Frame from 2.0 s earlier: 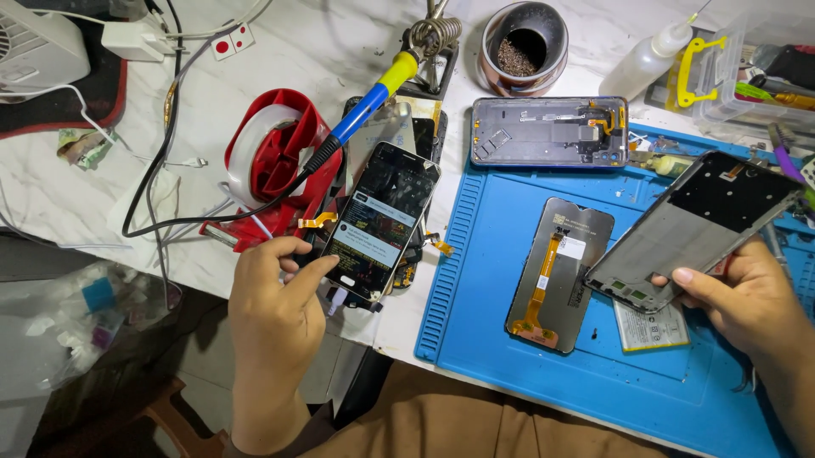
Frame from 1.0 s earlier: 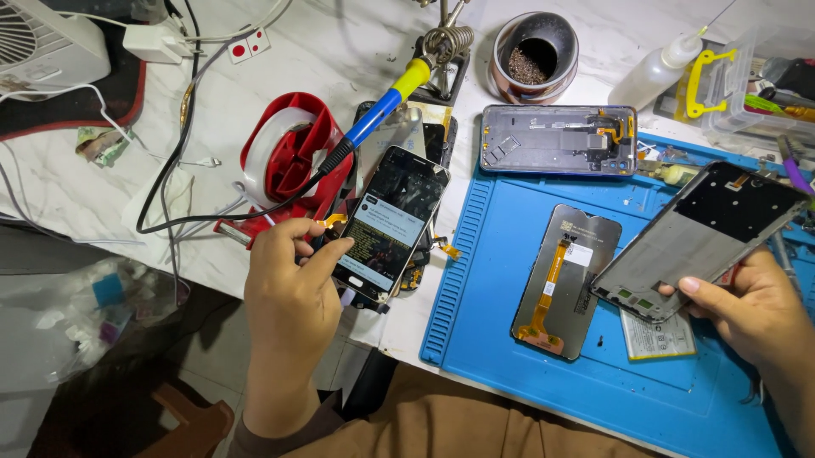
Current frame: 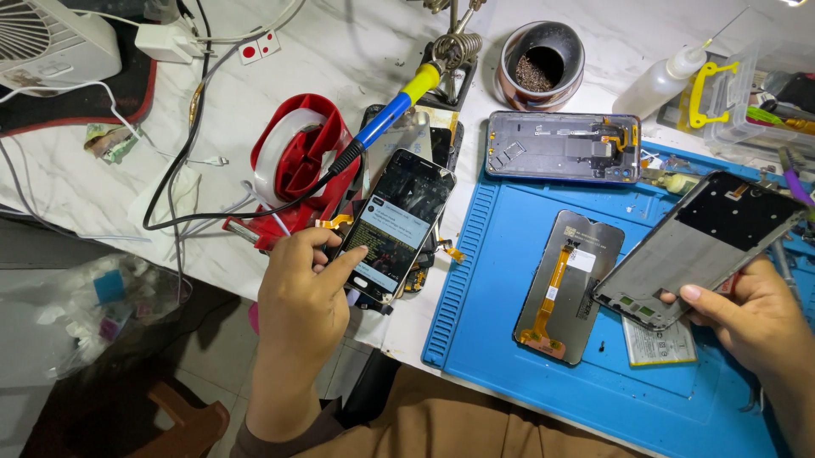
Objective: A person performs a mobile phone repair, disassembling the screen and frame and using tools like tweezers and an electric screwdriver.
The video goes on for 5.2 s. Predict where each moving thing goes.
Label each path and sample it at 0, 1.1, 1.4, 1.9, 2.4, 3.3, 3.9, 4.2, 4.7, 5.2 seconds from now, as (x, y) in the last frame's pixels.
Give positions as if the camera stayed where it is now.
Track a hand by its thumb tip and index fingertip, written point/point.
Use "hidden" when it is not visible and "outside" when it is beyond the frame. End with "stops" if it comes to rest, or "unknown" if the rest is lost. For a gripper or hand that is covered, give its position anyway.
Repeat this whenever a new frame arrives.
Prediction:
black and silver phone mid-frame: (699, 249) (782, 271) outside (751, 258) (814, 321) (814, 309) (812, 299) (752, 291) (745, 303) (802, 361)
left hand: (314, 272)/(362, 247) (810, 341)/outside (797, 287)/(808, 253) (729, 238)/(738, 212) outside outside outside (787, 359)/outside (785, 390)/outside (811, 359)/outside
right hand: (682, 290)/(678, 262) (800, 289)/(798, 256) outside outside outside outside outside outside outside outside

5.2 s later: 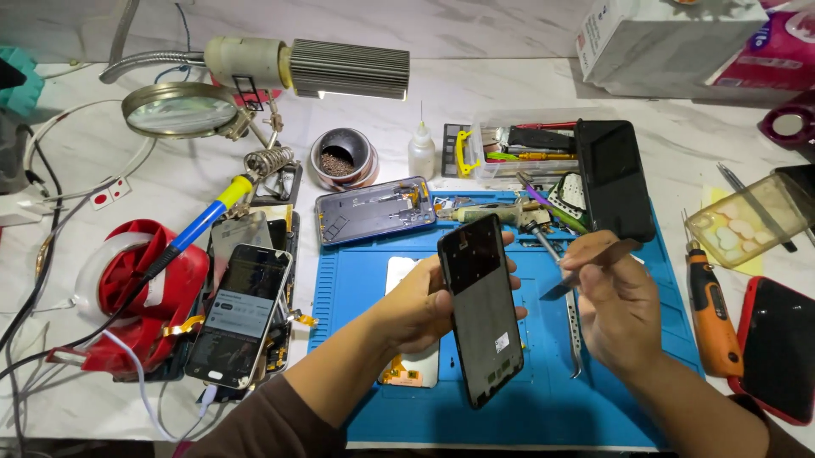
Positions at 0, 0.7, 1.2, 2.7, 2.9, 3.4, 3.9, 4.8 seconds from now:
black and silver phone mid-frame: (481, 309) (489, 332) (497, 336) (495, 337) (495, 336) (500, 336) (498, 340) (511, 348)
flat metal pry tool with red label: (590, 270) (559, 276) (543, 282) (543, 282) (544, 283) (545, 288) stops
left hand: (443, 300)/(511, 238) (455, 285)/(534, 279) (468, 309)/(531, 298) (479, 313)/(531, 289) (479, 316)/(532, 291) (494, 322)/(533, 306) (493, 317)/(536, 311) (500, 322)/(538, 301)
right hand: (592, 267)/(568, 271) (568, 293)/(544, 249) (548, 297)/(534, 247) (551, 296)/(534, 255) (550, 297)/(533, 257) (553, 301)/(531, 262) (551, 304)/(533, 270) (543, 305)/(535, 273)

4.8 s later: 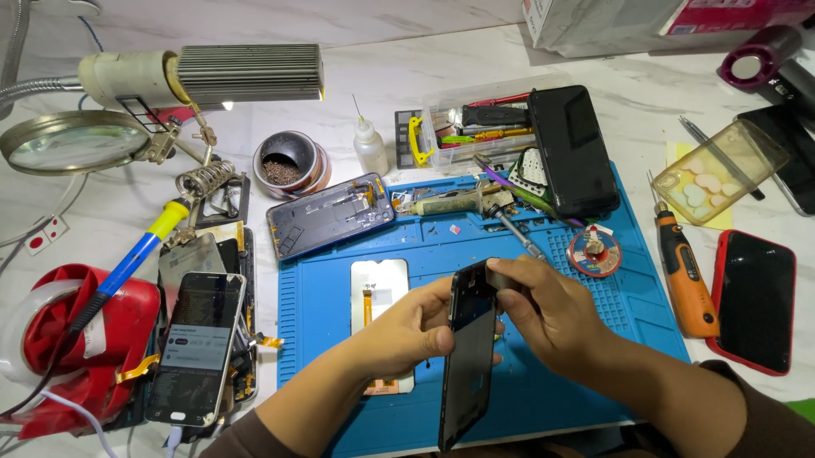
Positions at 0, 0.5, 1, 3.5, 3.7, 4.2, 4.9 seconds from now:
black and silver phone mid-frame: (469, 354) (460, 358) (454, 354) (437, 282) (422, 297) (431, 315) (438, 322)
flat metal pry tool with red label: (503, 280) (516, 268) (503, 274) hidden (482, 226) (506, 251) (523, 264)
left hand: (449, 332)/(498, 296) (427, 316)/(500, 295) (419, 307)/(498, 290) (432, 308)/(494, 327) (406, 248)/(479, 267) (415, 256)/(485, 273) (426, 259)/(496, 283)
right hand: (506, 296)/(495, 264) (522, 284)/(511, 253) (506, 290)/(495, 249) (512, 220)/(489, 191) (501, 239)/(487, 222) (498, 255)/(494, 250) (497, 253)/(495, 256)

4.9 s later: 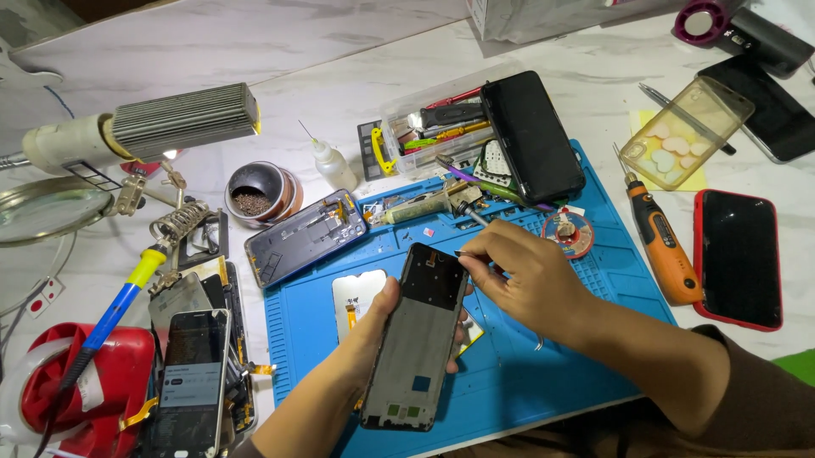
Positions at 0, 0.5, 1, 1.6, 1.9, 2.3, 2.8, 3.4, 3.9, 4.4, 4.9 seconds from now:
black and silver phone mid-frame: (415, 336) (410, 330) (420, 337) (419, 339) (420, 340) (417, 340) (402, 347) (404, 347) (421, 345) (440, 354) (441, 353)
flat metal pry tool with red label: (490, 267) (493, 269) (490, 268) (489, 268) (490, 267) (491, 265) (503, 275) (504, 278) (481, 268) (489, 268) (498, 269)
left hand: (392, 278)/(470, 288) (381, 274)/(464, 283) (398, 287)/(461, 295) (403, 291)/(462, 283) (405, 292)/(464, 286) (404, 291)/(458, 296) (378, 279)/(477, 312) (377, 289)/(477, 312) (383, 306)/(460, 284) (412, 333)/(462, 277) (415, 330)/(464, 282)
right hand: (463, 260)/(463, 263) (464, 259)/(461, 257) (462, 261)/(457, 262) (459, 262)/(457, 263) (460, 262)/(458, 262) (458, 260)/(459, 267) (471, 270)/(472, 281) (481, 275)/(472, 278) (469, 268)/(456, 248) (467, 267)/(450, 255) (471, 270)/(455, 257)

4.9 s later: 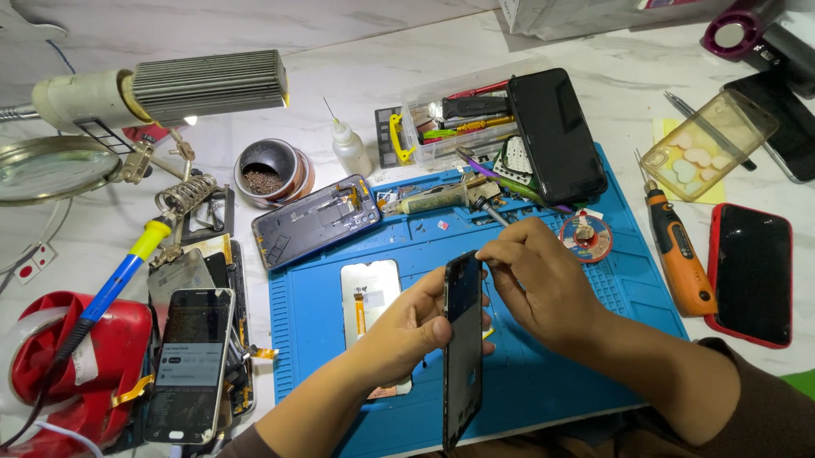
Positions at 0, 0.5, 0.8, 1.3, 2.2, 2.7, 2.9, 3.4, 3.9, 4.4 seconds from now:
black and silver phone mid-frame: (463, 349) (429, 325) (427, 324) (430, 321) (413, 291) (402, 286) (403, 287) (402, 288) (402, 291) (419, 311)
flat metal pry tool with red label: (524, 269) (534, 272) (534, 276) (528, 255) (507, 290) (473, 314) stops
curved metal tweezers with holes: (554, 344) (554, 344) (554, 344) (554, 344) (554, 344) (554, 344) (523, 329) (486, 321) (475, 305) (473, 356)
left hand: (444, 323)/(485, 278) (392, 270)/(480, 268) (390, 270)/(483, 272) (397, 267)/(481, 267) (367, 275)/(433, 241) (353, 262)/(426, 239) (352, 262)/(428, 241) (350, 264)/(427, 241) (350, 267)/(427, 241) (362, 266)/(453, 263)
right hand: (494, 266)/(480, 251) (505, 258)/(503, 251) (502, 259)/(498, 251) (536, 251)/(516, 233) (515, 256)/(485, 263) (520, 274)/(527, 254) (513, 271)/(510, 265) (503, 305)/(496, 280) (488, 277)/(481, 269) (486, 271)/(501, 267)

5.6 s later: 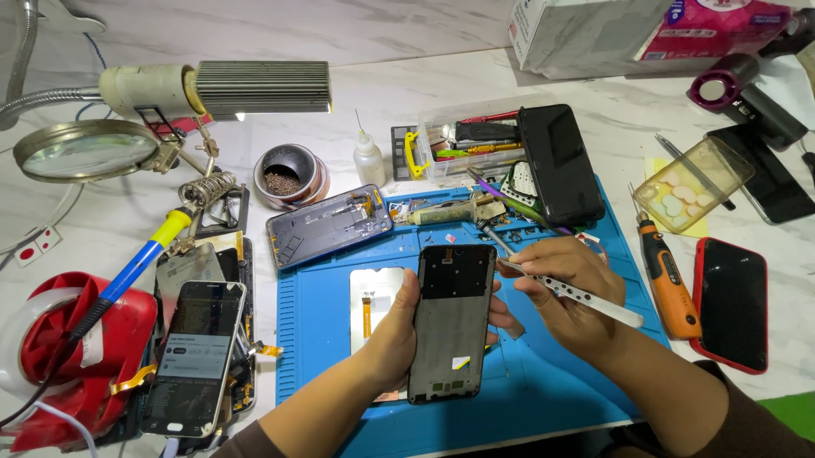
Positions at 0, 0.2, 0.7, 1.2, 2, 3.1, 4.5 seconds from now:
black and silver phone mid-frame: (452, 323) (452, 322) (450, 320) (451, 323) (448, 329) (449, 333) (452, 340)
curved metal tweezers with holes: (573, 293) (572, 291) (574, 292) (577, 301) (590, 298) stops
left hand: (410, 270)/(497, 284) (409, 268)/(497, 286) (407, 267)/(499, 289) (407, 270)/(500, 297) (409, 267)/(502, 302) (413, 266)/(509, 313) (424, 276)/(510, 324)

